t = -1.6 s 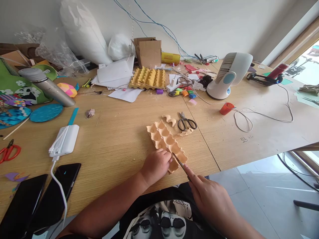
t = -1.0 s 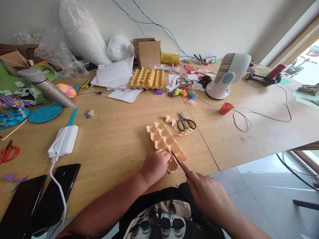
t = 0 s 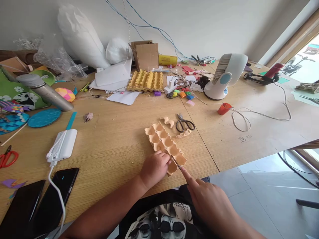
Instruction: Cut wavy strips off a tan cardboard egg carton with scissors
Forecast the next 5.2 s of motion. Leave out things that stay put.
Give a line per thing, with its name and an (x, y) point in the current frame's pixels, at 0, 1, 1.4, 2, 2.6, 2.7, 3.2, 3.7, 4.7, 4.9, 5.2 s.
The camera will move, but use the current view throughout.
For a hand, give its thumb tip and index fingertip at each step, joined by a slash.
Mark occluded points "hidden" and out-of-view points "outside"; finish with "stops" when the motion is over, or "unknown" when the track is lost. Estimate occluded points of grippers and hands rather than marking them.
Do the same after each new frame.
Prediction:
right hand: (197, 188)/(183, 167) (203, 192)/(186, 170) (201, 189)/(187, 169) (198, 185)/(184, 166) (199, 187)/(182, 166) (200, 189)/(183, 167) (198, 187)/(181, 164) (199, 188)/(181, 166) (192, 185)/(180, 165) (190, 185)/(181, 165) (188, 181)/(180, 163)

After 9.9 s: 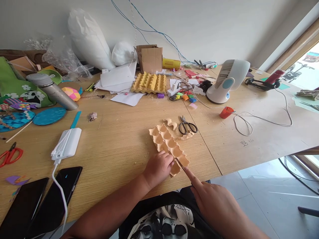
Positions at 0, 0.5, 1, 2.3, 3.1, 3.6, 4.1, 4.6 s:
right hand: (198, 188)/(187, 168) (199, 191)/(187, 169) (200, 192)/(188, 170) (198, 186)/(185, 165) (205, 196)/(187, 170) (204, 195)/(188, 172) (196, 185)/(186, 166) (196, 188)/(187, 168)

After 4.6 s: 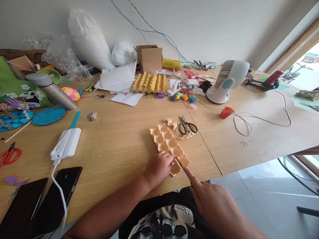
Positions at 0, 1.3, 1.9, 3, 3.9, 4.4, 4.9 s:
right hand: (196, 188)/(186, 168) (207, 199)/(187, 171) (198, 188)/(187, 168) (196, 189)/(185, 169) (195, 187)/(183, 166) (194, 187)/(182, 165) (192, 186)/(182, 165)

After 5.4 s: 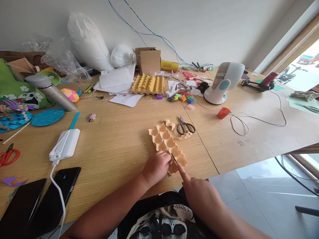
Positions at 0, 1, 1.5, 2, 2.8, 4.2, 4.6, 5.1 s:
tan cardboard egg carton: (167, 146) (167, 146) (166, 145) (168, 140) (167, 138) (164, 137) (159, 132) (160, 134)
red utility knife: (177, 163) (184, 176) (186, 176) (187, 176) (182, 170) (179, 167) (200, 145) (203, 139)
left hand: (168, 160)/(167, 165) (170, 160)/(169, 164) (172, 162)/(169, 161) (174, 164)/(170, 166) (171, 159)/(169, 162) (168, 156)/(166, 161) (163, 150)/(162, 155) (156, 147)/(157, 141)
right hand: (194, 189)/(180, 166) (193, 192)/(184, 175) (193, 191)/(188, 173) (189, 183)/(186, 172) (182, 174)/(180, 163) (180, 171)/(178, 161) (197, 150)/(197, 146) (202, 140)/(202, 138)

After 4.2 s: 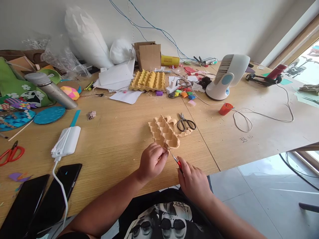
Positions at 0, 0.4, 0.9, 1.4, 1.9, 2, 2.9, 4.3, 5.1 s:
tan cardboard egg carton: (163, 133) (158, 129) (160, 131) (159, 131) (153, 115) (151, 113) (149, 108) stops
red utility knife: (179, 164) (201, 142) (205, 136) (205, 137) stops
black-handled scissors: (184, 121) (184, 121) (184, 121) (187, 122) (191, 123) (189, 140) (169, 160) stops
left hand: (167, 152)/(166, 158) (163, 147)/(162, 151) (156, 143)/(156, 138) (157, 144)/(157, 141) (152, 135)/(152, 131) (150, 134)/(150, 130) stops
right hand: (180, 168)/(177, 157) (198, 147)/(198, 142) (203, 136)/(204, 135) unknown

